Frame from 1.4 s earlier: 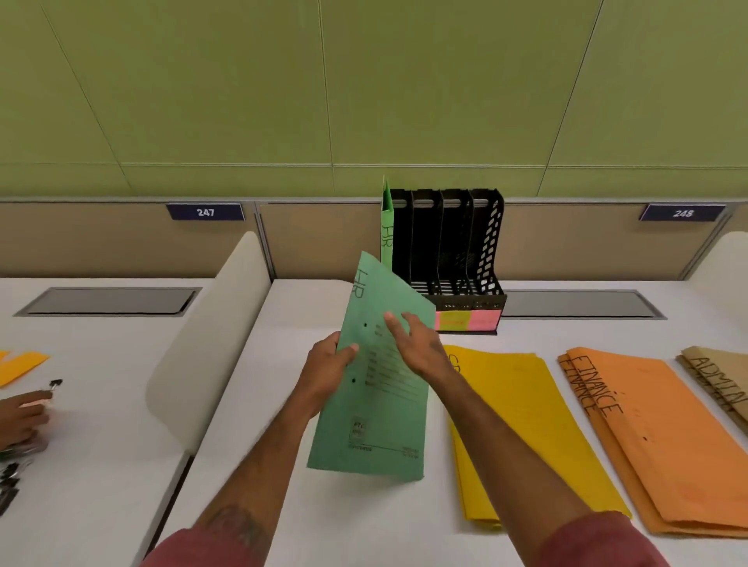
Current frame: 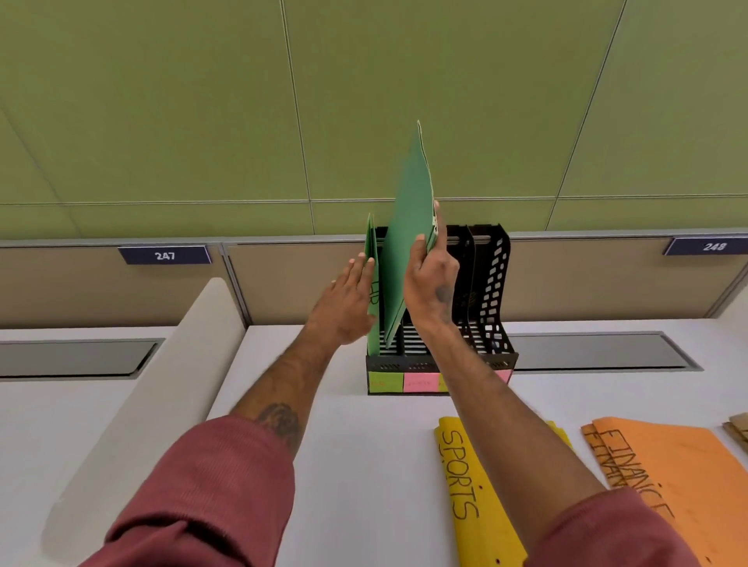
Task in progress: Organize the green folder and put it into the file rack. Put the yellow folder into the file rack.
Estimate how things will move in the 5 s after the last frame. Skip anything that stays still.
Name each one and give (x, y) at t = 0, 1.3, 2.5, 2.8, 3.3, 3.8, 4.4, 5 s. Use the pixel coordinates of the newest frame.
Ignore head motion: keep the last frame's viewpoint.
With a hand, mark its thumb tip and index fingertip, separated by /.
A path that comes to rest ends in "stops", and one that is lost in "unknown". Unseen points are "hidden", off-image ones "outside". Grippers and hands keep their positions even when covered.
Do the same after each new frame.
green HR folder: (409, 234) (385, 287) stops
yellow SPORTS folder: (485, 503) (485, 503) (485, 503) (485, 503) (491, 515) (512, 508) (512, 344) (456, 242)
left hand: (373, 312)/(367, 256) (362, 319)/(363, 263) (511, 477)/(466, 410) (527, 509)/(479, 443) (495, 532)/(439, 510) (547, 522)/(483, 478) (571, 434)/(537, 376) (426, 304)/(402, 253)
right hand: (426, 236)/(445, 206) (402, 301)/(415, 260) (541, 464)/(548, 418) (569, 502)/(562, 448) (570, 534)/(585, 500) (573, 507)/(581, 490) (559, 311)/(587, 301) (490, 210)/(507, 206)

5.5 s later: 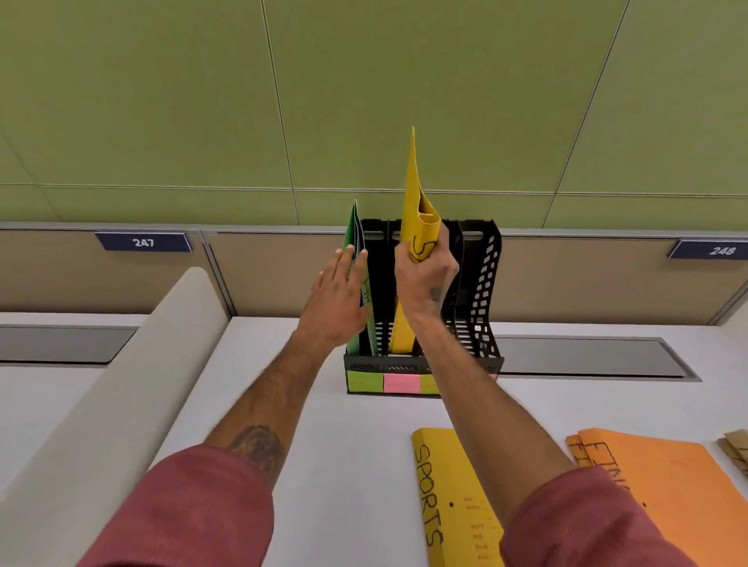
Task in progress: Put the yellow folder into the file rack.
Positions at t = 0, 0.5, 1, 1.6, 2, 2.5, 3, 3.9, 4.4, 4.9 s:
yellow SPORTS folder: (413, 246) (396, 272) (397, 277) (404, 288) stops
yellow SPORTS folder: (458, 509) (458, 509) (458, 509) (458, 509) (458, 509) (458, 509) (468, 525) (501, 385) (490, 305) (436, 250)
left hand: (365, 305)/(359, 248) (357, 307)/(357, 250) (364, 309)/(353, 250) (428, 392)/(397, 333) (497, 460)/(456, 394) (505, 525)/(455, 464) (483, 547)/(433, 544) (571, 448)/(543, 404) (480, 325)/(446, 280) (398, 306)/(399, 243)
right hand: (409, 238)/(418, 228) (374, 268)/(395, 253) (374, 284)/(395, 273) (452, 377)/(478, 344) (533, 444)/(535, 399) (546, 509)/(550, 463) (542, 537)/(559, 498) (559, 337)/(589, 319) (546, 234)/(571, 242) (451, 199)/(456, 193)

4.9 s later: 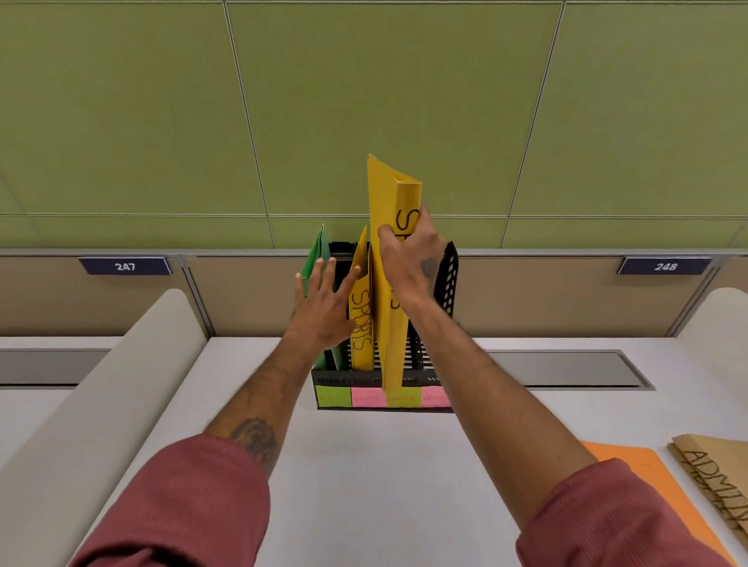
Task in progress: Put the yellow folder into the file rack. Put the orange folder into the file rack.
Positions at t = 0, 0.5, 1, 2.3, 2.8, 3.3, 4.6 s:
yellow SPORTS folder: (394, 269) (386, 259) (377, 283) (375, 299) stops
orange FINANCE folder: (649, 485) (649, 485) (649, 485) (649, 485) (649, 485) (649, 485) (646, 560)
left hand: (355, 320)/(354, 262) (342, 320)/(341, 268) (343, 322)/(342, 273) (372, 372)/(350, 316) (488, 443)/(453, 390) (639, 509)/(580, 442) (668, 555)/(596, 504)
right hand: (389, 223)/(394, 217) (379, 227)/(395, 216) (358, 265)/(387, 249) (396, 373)/(418, 328) (529, 442)/(533, 391) (659, 496)/(655, 443) (693, 547)/(699, 518)

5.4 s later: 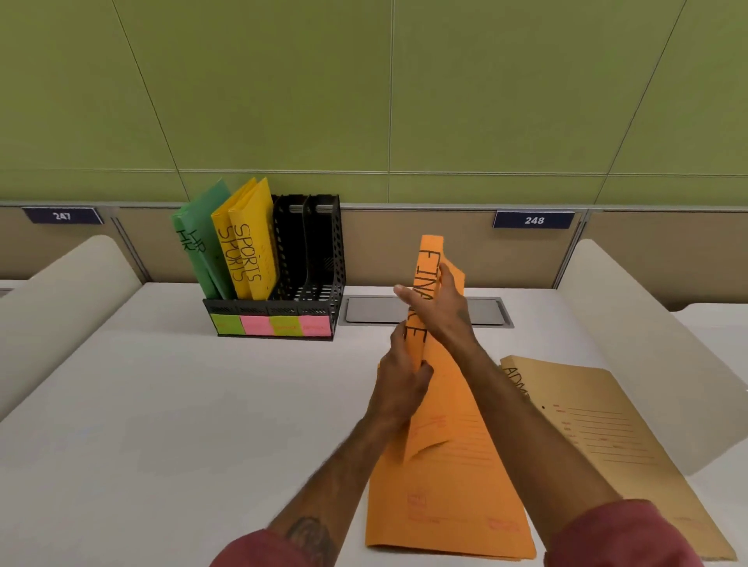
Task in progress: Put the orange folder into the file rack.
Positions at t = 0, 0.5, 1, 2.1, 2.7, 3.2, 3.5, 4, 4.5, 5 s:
orange FINANCE folder: (432, 339) (337, 289) (248, 231) (268, 223) (277, 239) stops
left hand: (433, 354)/(411, 323) (349, 327)/(326, 288) (219, 249)/(206, 219) (227, 254)/(230, 211) (223, 255)/(228, 212) (213, 259)/(218, 214) (215, 285)/(205, 242) (276, 341)/(271, 300) (373, 371)/(356, 334) (409, 419)/(383, 382)
right hand: (399, 282)/(429, 267) (333, 251)/(342, 249) (242, 198)/(240, 201) (245, 216)/(250, 218) (240, 231)/(258, 233) (236, 256)/(279, 240) (252, 292)/(289, 264) (315, 345)/(353, 315) (409, 375)/(430, 341) (444, 415)/(465, 388)

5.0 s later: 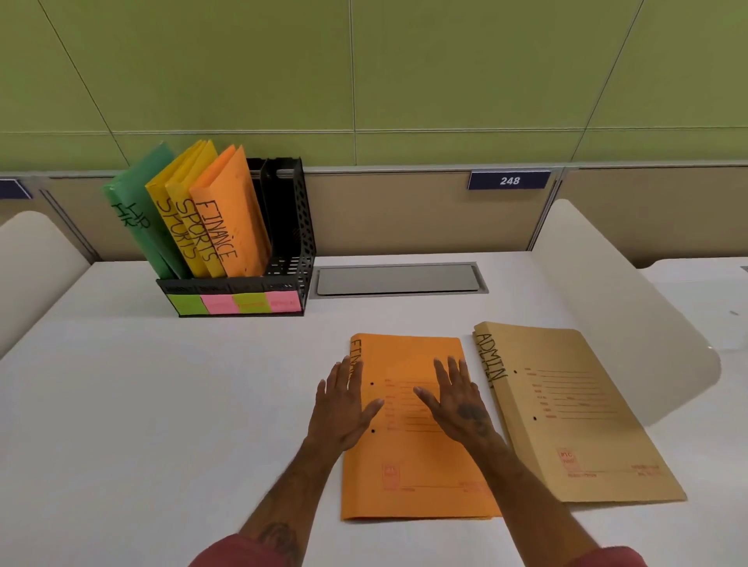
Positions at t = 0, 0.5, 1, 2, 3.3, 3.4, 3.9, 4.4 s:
orange FINANCE folder: (415, 423) (412, 423) (422, 422) (322, 289) (202, 145) (209, 148) (237, 183) (250, 203)
left hand: (382, 396)/(355, 358) (393, 413)/(363, 397) (404, 408)/(379, 395) (341, 309)/(312, 268) (202, 227)/(203, 178) (201, 227)/(201, 180) stops
right hand: (417, 389)/(439, 359) (431, 403)/(453, 391) (447, 389)/(457, 385) (307, 235)/(307, 225) (189, 121)/(181, 121) (191, 127)/(191, 125) (218, 173)/(219, 174) (208, 196)/(243, 197)

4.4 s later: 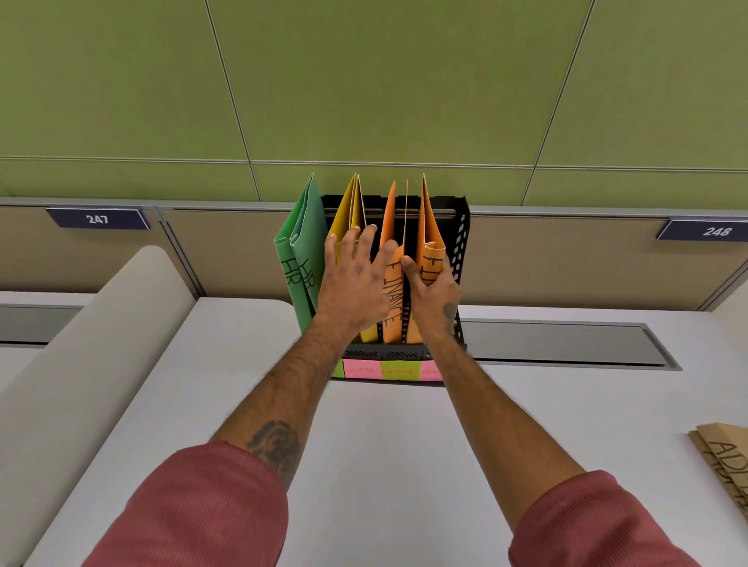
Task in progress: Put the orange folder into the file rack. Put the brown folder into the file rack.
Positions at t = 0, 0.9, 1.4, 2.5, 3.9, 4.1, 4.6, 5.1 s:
orange FINANCE folder: (428, 257) (415, 266) stops
brown ADMIN folder: (727, 458) (727, 458) (727, 458) (727, 458) (704, 523) (712, 516) (664, 483) (574, 442)
left hand: (384, 295)/(391, 239) (394, 347)/(386, 280) (425, 453)/(395, 382) outside/(668, 499) outside outside outside outside/(710, 553)
right hand: (405, 256)/(427, 252) (425, 362)/(458, 310) (469, 470)/(492, 421) outside outside outside outside outside

